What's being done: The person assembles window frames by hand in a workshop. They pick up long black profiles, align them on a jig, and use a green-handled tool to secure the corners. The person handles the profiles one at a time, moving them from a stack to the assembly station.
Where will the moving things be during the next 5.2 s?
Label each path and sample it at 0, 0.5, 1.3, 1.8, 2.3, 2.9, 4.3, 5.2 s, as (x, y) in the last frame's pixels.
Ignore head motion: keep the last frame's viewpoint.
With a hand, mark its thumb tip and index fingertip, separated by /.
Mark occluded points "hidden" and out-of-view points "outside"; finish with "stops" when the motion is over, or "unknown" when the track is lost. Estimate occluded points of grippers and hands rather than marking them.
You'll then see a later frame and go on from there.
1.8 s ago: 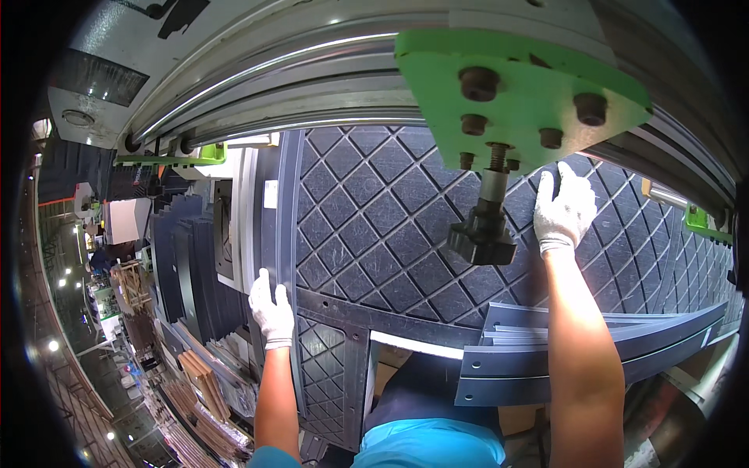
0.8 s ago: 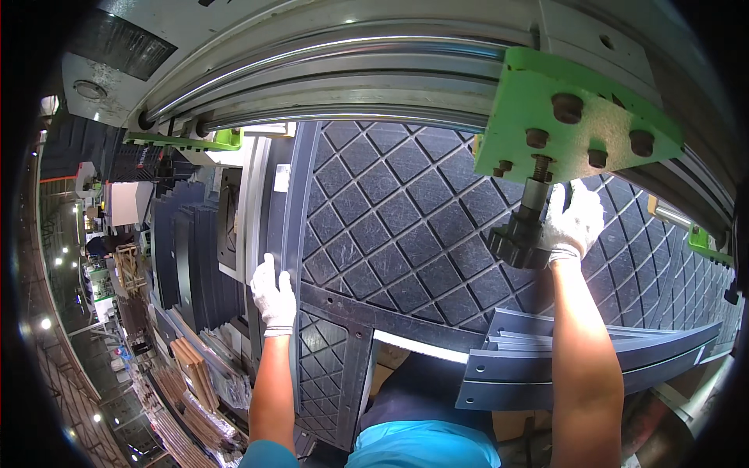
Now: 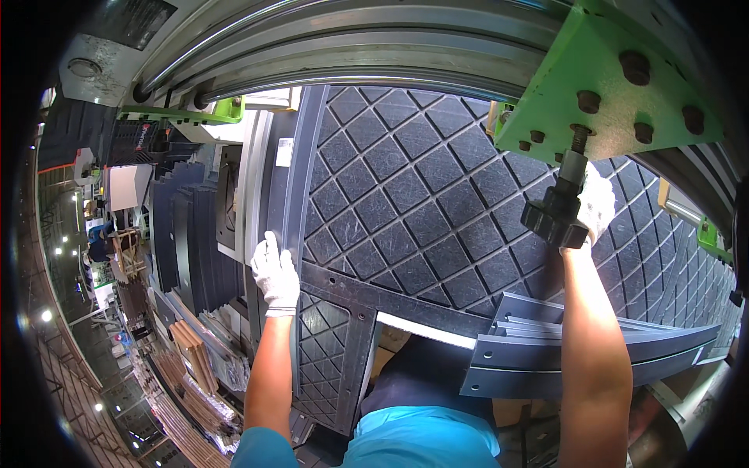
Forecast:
long narrow black profile with white label: (294, 211) (294, 213) (290, 267) stops
green-handled air blow gun: hidden hidden hidden hidden hidden (453, 347) (453, 347) (456, 392)
left hand: (284, 253)/(268, 232) (300, 271)/(263, 243) (302, 293)/(260, 263) (302, 292)/(260, 264) (303, 293)/(261, 262) (310, 285)/(264, 259) (310, 259)/(276, 233) (301, 323)/(280, 308)
right hand: (569, 174)/(584, 167) (570, 173)/(586, 166) (570, 173)/(585, 167) (571, 173)/(586, 166) (571, 172)/(586, 167) (566, 173)/(588, 163) (514, 396)/(517, 391) (448, 377)/(457, 368)

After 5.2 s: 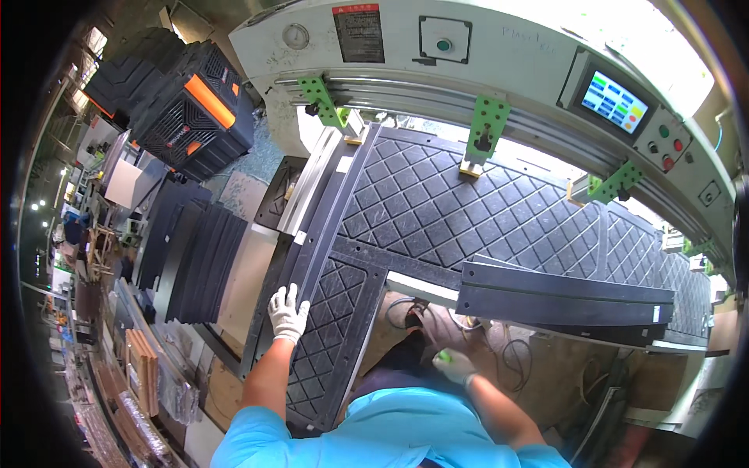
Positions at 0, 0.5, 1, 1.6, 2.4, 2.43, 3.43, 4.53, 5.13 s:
green-handled air blow gun: (445, 356) (411, 343) (409, 345) (388, 314) (385, 307) (383, 307) (375, 300) (385, 279) (386, 276)
left hand: (306, 304)/(293, 285) (316, 303)/(297, 280) stops
right hand: (433, 361)/(438, 360) (407, 337)/(417, 331) (418, 336)/(423, 327) (401, 303)/(409, 300) (402, 307)/(405, 297) (401, 306)/(404, 297) (393, 297)/(396, 283) (397, 275)/(405, 262) (395, 274)/(406, 259)

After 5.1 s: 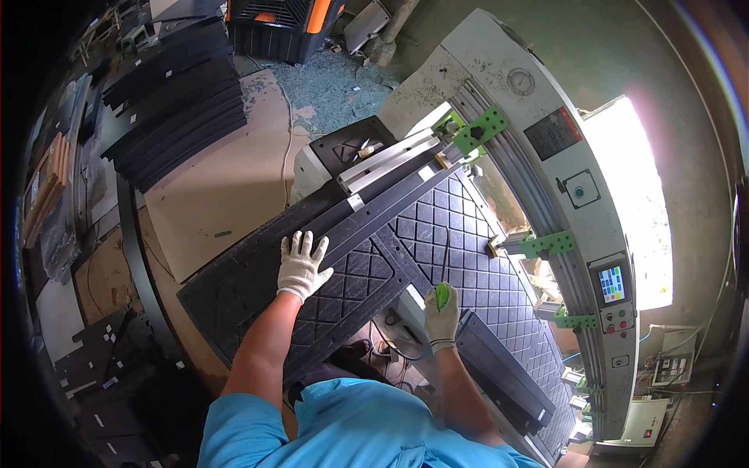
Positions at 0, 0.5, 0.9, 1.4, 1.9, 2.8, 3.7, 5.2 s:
long narrow black profile with white label: (369, 218) (369, 218) (369, 218) (363, 214) (363, 213) (365, 213) (369, 247) (372, 266)
green-handled air blow gun: (442, 295) (444, 293) (431, 300) (428, 305) (427, 303) (428, 309) (417, 319) (421, 329)
left hand: (331, 270)/(324, 236) (330, 270)/(325, 237) (319, 264)/(317, 234) (313, 248)/(310, 232) (312, 248)/(309, 232) (316, 248)/(312, 232) (301, 304)/(304, 277) (320, 316)/(311, 288)
right hand: (430, 293)/(441, 286) (435, 289)/(445, 284) (424, 297)/(434, 293) (423, 303)/(430, 298) (420, 302)/(429, 295) (421, 308)/(430, 301) (413, 322)/(418, 311) (419, 335)/(417, 326)

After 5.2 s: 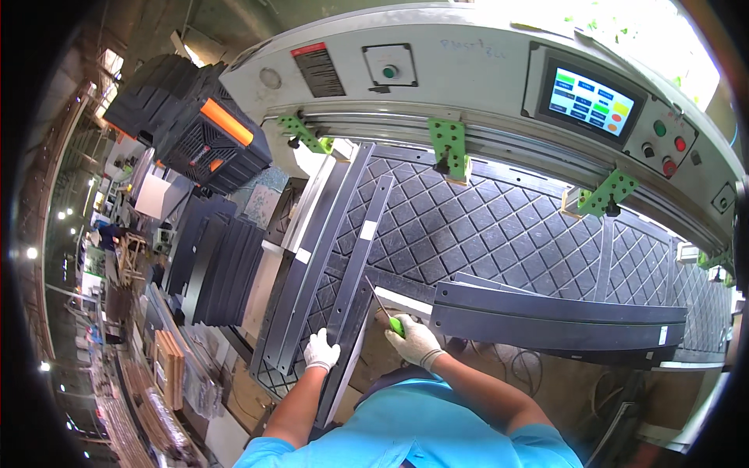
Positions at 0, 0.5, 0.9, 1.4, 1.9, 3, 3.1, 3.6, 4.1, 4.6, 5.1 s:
long narrow black profile with white label: (348, 289) (356, 295) (351, 320) (339, 366) (322, 392) (273, 435) (274, 435) (274, 442) (279, 452) (284, 449) (284, 449)
green-handled air blow gun: (396, 325) (486, 396) (453, 384) (440, 378) (323, 399) (292, 385) (287, 391) (281, 396) (284, 382) (296, 384) (300, 388)
left hand: (337, 347)/(321, 329) (345, 351)/(325, 338) (340, 361)/(323, 351) (333, 388)/(317, 379) (334, 434)/(313, 430) (272, 435)/(278, 440) (271, 433)/(277, 439) (263, 436)/(272, 444) (274, 439)/(281, 449) (274, 411)/(274, 411) (267, 398)/(266, 395)
right hand: (388, 334)/(396, 323) (477, 407)/(484, 405) (442, 395)/(453, 394) (432, 383)/(436, 377) (320, 413)/(314, 392) (290, 394)/(292, 382) (286, 400)/(288, 389) (280, 404)/(285, 398) (286, 390)/(289, 385) (296, 391)/(300, 387) (298, 395)/(306, 388)

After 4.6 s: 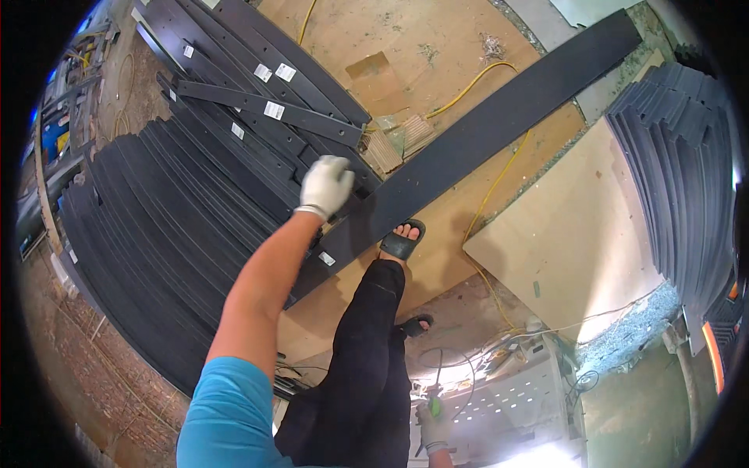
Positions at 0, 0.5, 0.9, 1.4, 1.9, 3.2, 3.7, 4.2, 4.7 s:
green-handled air blow gun: (434, 405) (426, 395) (465, 365) (484, 352) (469, 455) (435, 409) (430, 361) (440, 327) (389, 397)
brown cardboard scrap: (389, 113) (393, 122) (409, 65) (466, 300) (476, 379) (452, 221) (515, 219) stops
small flat green strip: (445, 327) (445, 327) (445, 327) (445, 327) (445, 327) (445, 327) (445, 327) (445, 327) (392, 356)
left hand: (345, 169)/(344, 161) (383, 95)/(391, 83) (373, 111)/(377, 98) (410, 401)/(425, 404) outside/(416, 461) (460, 339)/(457, 311) (369, 376)/(368, 364) (378, 371)/(381, 360) (380, 406)/(385, 393)
right hand: (421, 406)/(426, 401) (414, 393)/(422, 388) (449, 362)/(456, 350) (458, 341)/(468, 333) (454, 458)/(471, 446) (425, 411)/(432, 405) (424, 359)/(430, 359) (434, 321)/(439, 327) (384, 394)/(387, 392)

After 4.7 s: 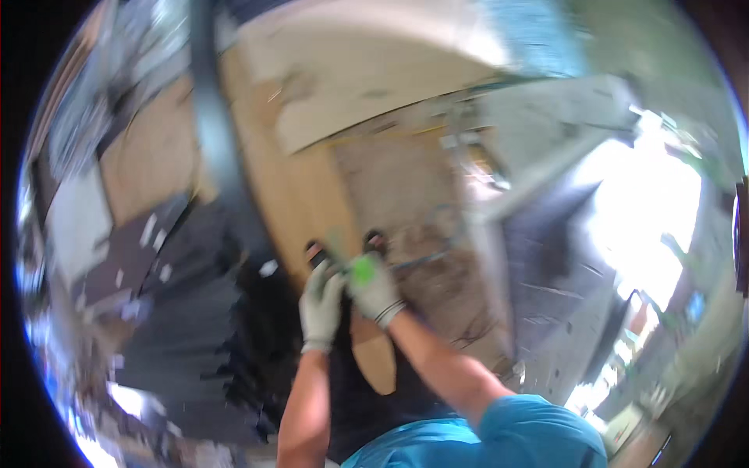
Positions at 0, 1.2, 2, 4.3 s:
green-handled air blow gun: (363, 271) (597, 355) (634, 307) (642, 295)
small flat green strip: (339, 248) (620, 187) (623, 124) (625, 116)
left hand: (338, 280)/(331, 267) (637, 220)/(640, 216) (638, 141)/(640, 139) (645, 137)/(647, 134)
right hand: (352, 274)/(353, 269) (596, 360)/(595, 351) (636, 307)/(633, 299) (646, 294)/(641, 286)

